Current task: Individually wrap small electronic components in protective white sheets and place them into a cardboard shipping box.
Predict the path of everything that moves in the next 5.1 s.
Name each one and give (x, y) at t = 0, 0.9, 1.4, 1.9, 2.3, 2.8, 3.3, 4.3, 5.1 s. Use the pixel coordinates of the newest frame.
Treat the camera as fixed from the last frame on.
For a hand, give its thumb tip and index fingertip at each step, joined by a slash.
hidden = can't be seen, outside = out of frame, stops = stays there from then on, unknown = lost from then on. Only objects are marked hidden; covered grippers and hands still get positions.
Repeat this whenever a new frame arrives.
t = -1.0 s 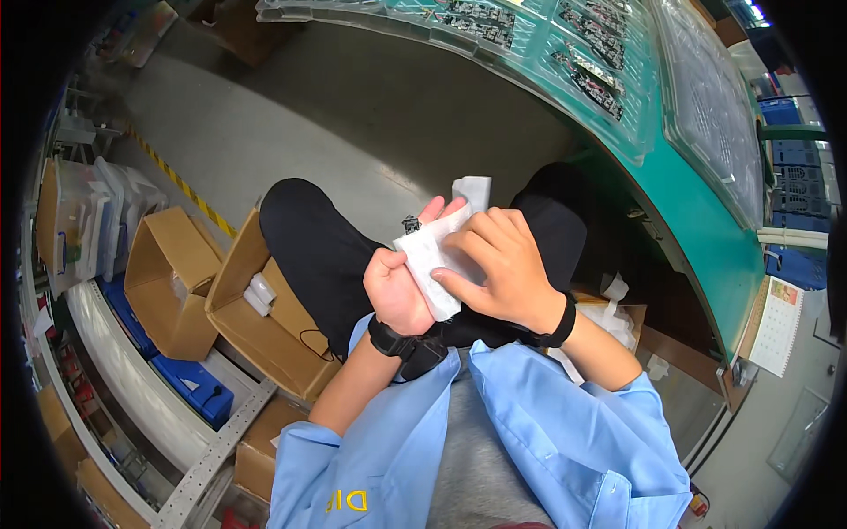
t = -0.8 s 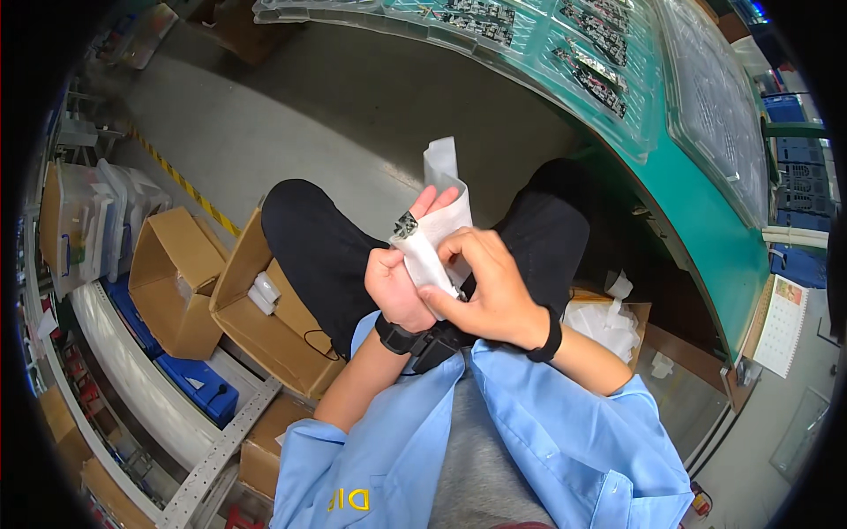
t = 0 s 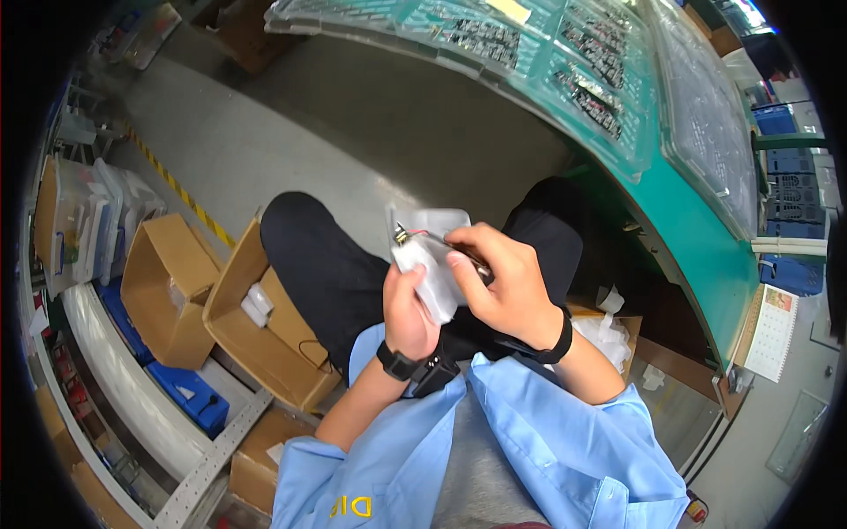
white protective wrapping strip: (431, 264) (407, 265) (420, 236) (441, 281) (410, 250) (396, 259) (374, 222) (362, 278) (539, 328)
narrow dark circuit board: (443, 247) (499, 12) (498, 10) (496, 7) (496, 7) hidden hidden hidden hidden
narrow dark circuit board: hidden hidden (414, 266) (436, 240) (467, 214) (499, 4) outside outside hidden
narrow dark circuit board: hidden hidden (375, 225) hidden hidden hidden (401, 255) outside hidden
left hand: (418, 267)/(430, 231) (399, 261)/(399, 235) (399, 264)/(429, 198) (431, 271)/(440, 235) (394, 261)/(405, 229) (380, 265)/(386, 233) (365, 234)/(388, 200) (337, 296)/(343, 261) (545, 289)/(560, 284)
right hand: (453, 261)/(454, 244) outside (435, 279)/(436, 264) (436, 249)/(449, 239) (487, 195)/(491, 191) outside (411, 259)/(409, 248) outside (539, 369)/(528, 338)

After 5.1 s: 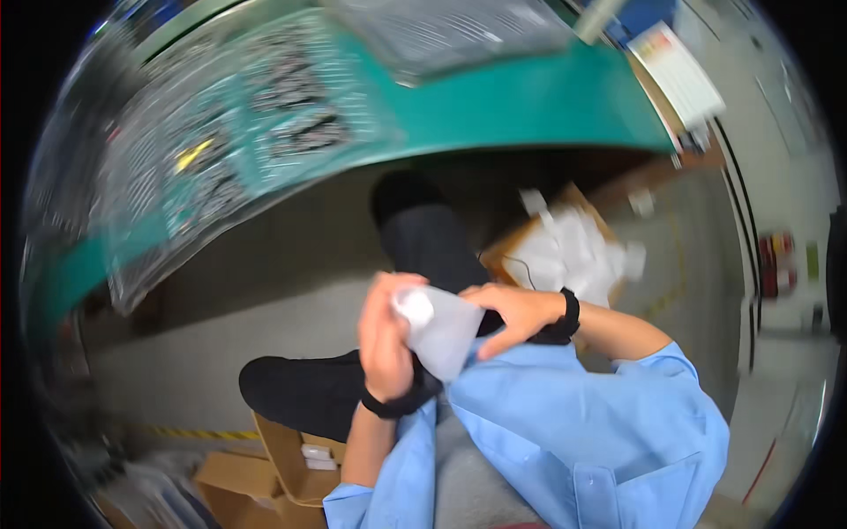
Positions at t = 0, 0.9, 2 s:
white protective wrapping strip: (439, 328) (537, 292) (441, 292)
left hand: (400, 310)/(417, 287) (508, 258)/(507, 243) (379, 285)/(374, 272)
right hand: (476, 352)/(454, 333) (551, 287)/(548, 278) (499, 300)/(494, 289)

